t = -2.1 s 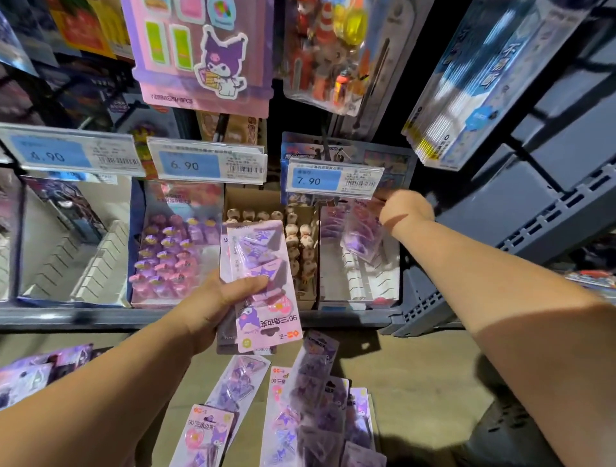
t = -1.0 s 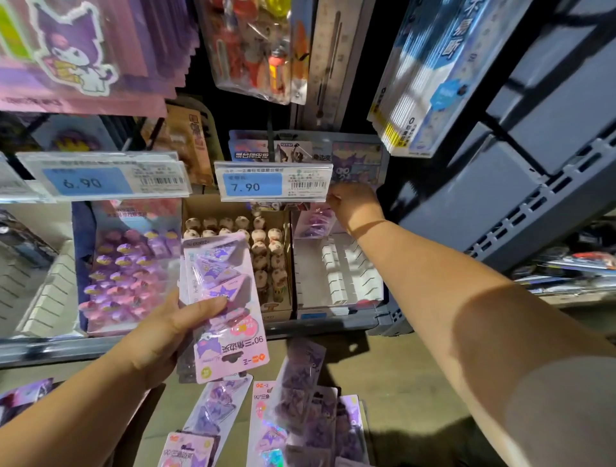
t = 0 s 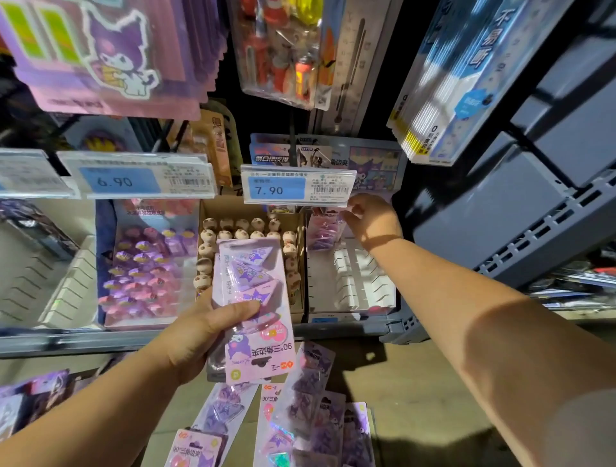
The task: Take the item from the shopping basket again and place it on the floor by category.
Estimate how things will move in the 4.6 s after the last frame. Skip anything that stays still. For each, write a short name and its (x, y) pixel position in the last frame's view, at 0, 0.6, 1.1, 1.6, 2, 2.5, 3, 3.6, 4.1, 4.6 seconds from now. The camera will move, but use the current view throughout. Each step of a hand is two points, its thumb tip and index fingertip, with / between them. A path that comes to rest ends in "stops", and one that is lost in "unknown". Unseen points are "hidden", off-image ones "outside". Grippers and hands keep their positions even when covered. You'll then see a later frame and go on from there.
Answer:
purple triangle clip pack: (257, 309) (247, 346) (247, 354) (275, 355) (323, 326) (347, 237) (329, 232) (321, 241) (319, 238) (304, 246)
purple triangle clip pack: hidden hidden (226, 346) (205, 332) (233, 337) (228, 323) (231, 318) (232, 314) (232, 313) (256, 320)
left hand: (271, 323)/(265, 297) (269, 321)/(275, 298) (243, 310)/(256, 310) (236, 318)/(239, 311) (260, 327)/(259, 326) (256, 313)/(252, 304) (256, 313)/(254, 296) (255, 305)/(254, 293) (253, 302)/(250, 289) (280, 318)/(279, 298)
right hand: (344, 209)/(348, 206) (267, 303)/(269, 293) (287, 337)/(271, 312) (319, 310)/(304, 291) (355, 297)/(341, 281) (379, 215)/(362, 215) (337, 209)/(340, 213) (335, 211)/(334, 216) (339, 210)/(339, 209) (280, 248)/(288, 256)

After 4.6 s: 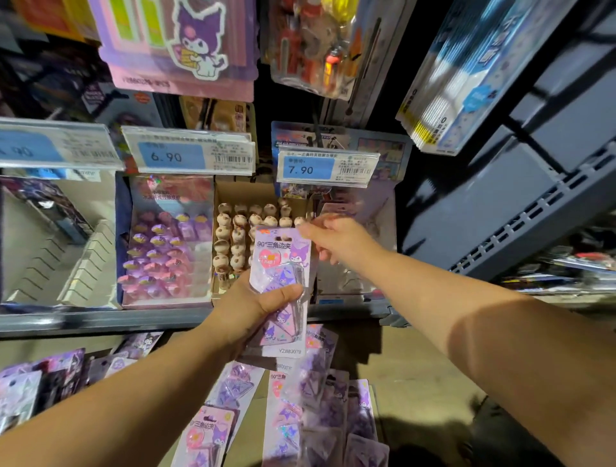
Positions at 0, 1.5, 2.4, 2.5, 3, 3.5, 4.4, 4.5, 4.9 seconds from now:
purple triangle clip pack: (280, 292) (364, 216) (337, 221) (336, 221) (335, 230) (323, 223) stops
purple triangle clip pack: hidden (267, 311) (262, 299) (261, 298) (261, 297) (289, 303) (339, 228) (336, 233) (337, 233)
purple triangle clip pack: (205, 438) (205, 438) (205, 438) (205, 438) (205, 438) (205, 438) (205, 438) (205, 438) (197, 463)
left hand: (302, 290)/(297, 274) (282, 291)/(269, 286) (276, 282)/(265, 277) (275, 282)/(263, 277) (275, 280)/(265, 275) (298, 289)/(291, 279) (244, 381)/(243, 376) (234, 409)/(236, 400) (206, 456)/(222, 398)
right hand: (298, 229)/(305, 236) (384, 200)/(382, 203) (345, 204)/(340, 201) (344, 205)/(339, 203) (347, 213)/(350, 207) (297, 256)/(300, 254) (364, 219)/(351, 214) (358, 221)/(349, 227) (359, 215)/(360, 220)

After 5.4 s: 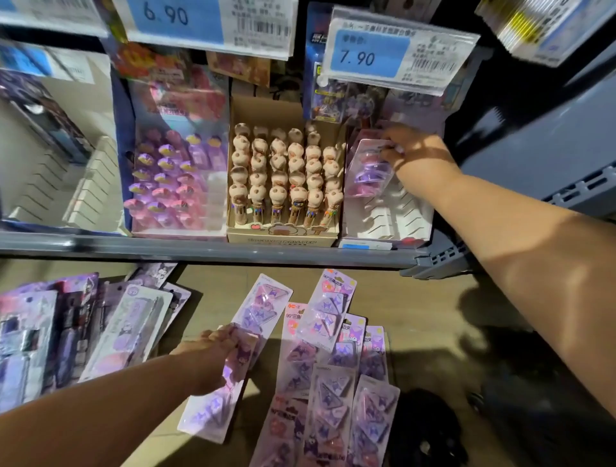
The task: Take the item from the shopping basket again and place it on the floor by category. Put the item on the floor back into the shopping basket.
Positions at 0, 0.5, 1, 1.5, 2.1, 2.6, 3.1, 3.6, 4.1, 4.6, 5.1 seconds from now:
purple triangle clip pack: (219, 387) (221, 381) (220, 377) (208, 380) (214, 378) (183, 345) (155, 323) (133, 306) (124, 307) (177, 391) (203, 442)
purple triangle clip pack: (260, 313) (260, 313) (260, 313) (260, 313) (260, 313) (240, 315) (221, 333) (220, 323) (216, 296) (228, 365) (227, 452)
left hand: (228, 372)/(242, 327) (227, 370)/(246, 331) (229, 367)/(247, 330) (221, 377)/(215, 327) (236, 364)/(221, 353) (201, 338)/(206, 330) (181, 314)/(186, 302) (163, 297)/(166, 289) (153, 292)/(157, 280) (238, 325)/(250, 320) (261, 413)/(266, 378)
right hand: (388, 143)/(382, 146) (384, 161)/(378, 155) (367, 217)/(384, 205) (296, 364)/(309, 350) (242, 364)/(248, 369) (273, 318)/(258, 293) (248, 331)/(243, 300) (241, 327)/(240, 292) (237, 302)/(246, 268) (254, 309)/(270, 308) (328, 422)/(345, 438)

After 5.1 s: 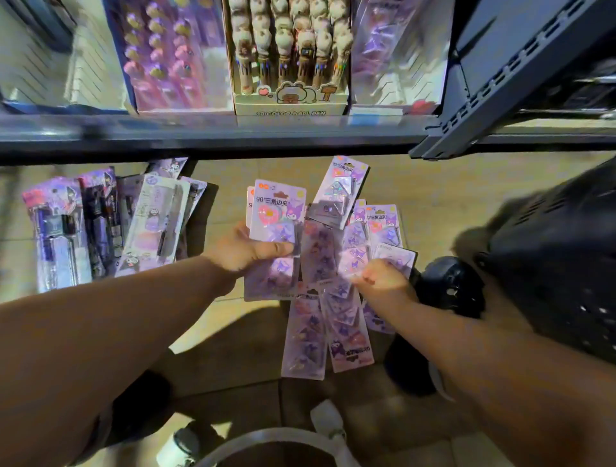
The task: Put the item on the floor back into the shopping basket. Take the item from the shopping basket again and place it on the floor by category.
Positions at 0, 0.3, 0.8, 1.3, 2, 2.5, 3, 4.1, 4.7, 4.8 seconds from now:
purple triangle clip pack: (252, 239) (254, 259) (261, 264) (244, 225) hidden hidden hidden hidden hidden hidden
purple triangle clip pack: (274, 241) (274, 261) (281, 267) (268, 226) (258, 59) outside (199, 4) (272, 39) (271, 37) (271, 32)
purple triangle clip pack: (346, 325) (345, 324) (344, 326) (356, 277) (393, 83) outside (361, 27) (389, 9) (382, 12) (383, 11)
left hand: (293, 254)/(294, 230) (298, 273)/(293, 250) (305, 281)/(299, 257) (292, 240)/(287, 218) (300, 76)/(311, 46) outside (249, 15)/(251, 7) (307, 45)/(307, 36) (303, 39)/(298, 42) (315, 36)/(298, 46)
right hand: (351, 276)/(367, 285) (336, 302)/(362, 293) (324, 305)/(367, 288) (337, 255)/(360, 235) (358, 110)/outside outside (434, 5)/outside outside outside/(401, 4) outside

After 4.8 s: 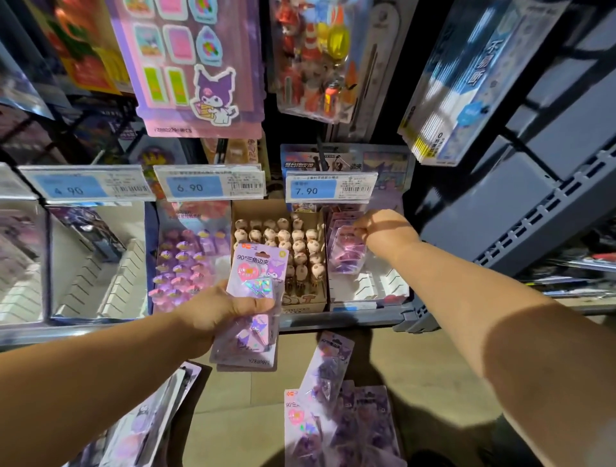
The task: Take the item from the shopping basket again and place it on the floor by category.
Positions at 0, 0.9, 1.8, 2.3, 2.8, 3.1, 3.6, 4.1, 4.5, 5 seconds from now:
purple triangle clip pack: hidden hidden hidden hidden hidden hidden hidden (287, 336) (283, 325) (275, 321)
purple triangle clip pack: (250, 305) (245, 308) (243, 311) (251, 310) (272, 301) (290, 304) (310, 327) (348, 302) (372, 262) (360, 256)
purple triangle clip pack: (346, 247) (353, 249) (353, 255) (349, 256) (351, 255) (351, 258) (331, 261) stops
left hand: (279, 316)/(275, 295) (272, 322)/(268, 299) (265, 318)/(264, 295) (273, 318)/(271, 299) (295, 310)/(290, 291) (307, 311)/(307, 296) (328, 332)/(326, 310) (301, 309)/(306, 316) (294, 303)/(293, 303) (284, 299)/(289, 300)
right hand: (370, 232)/(360, 242) (379, 232)/(370, 243) (374, 237)/(365, 244) (370, 238)/(363, 242) (360, 235)/(362, 242) (357, 230)/(363, 232) (313, 273)/(323, 275) (359, 258)/(359, 257) (392, 240)/(394, 242) (384, 233)/(391, 237)

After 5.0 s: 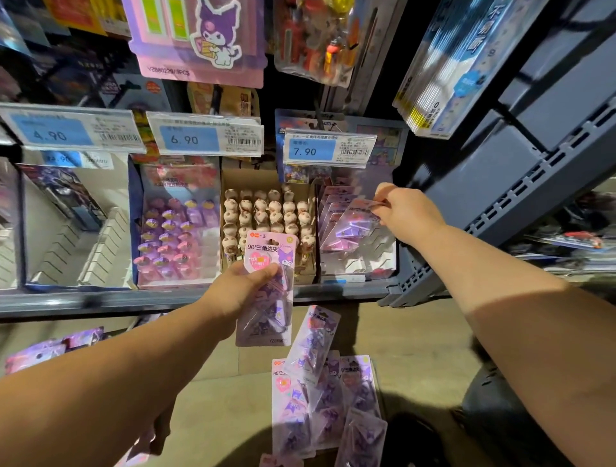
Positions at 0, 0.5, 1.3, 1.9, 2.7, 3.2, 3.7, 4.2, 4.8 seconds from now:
right hand: (376, 205)/(382, 208) (363, 210)/(366, 208) (361, 209)/(360, 210) (366, 208)/(361, 206) (368, 208)/(369, 207) (369, 208)/(370, 208) (374, 211)/(374, 211) (374, 207)/(379, 208) (364, 211)/(369, 215)

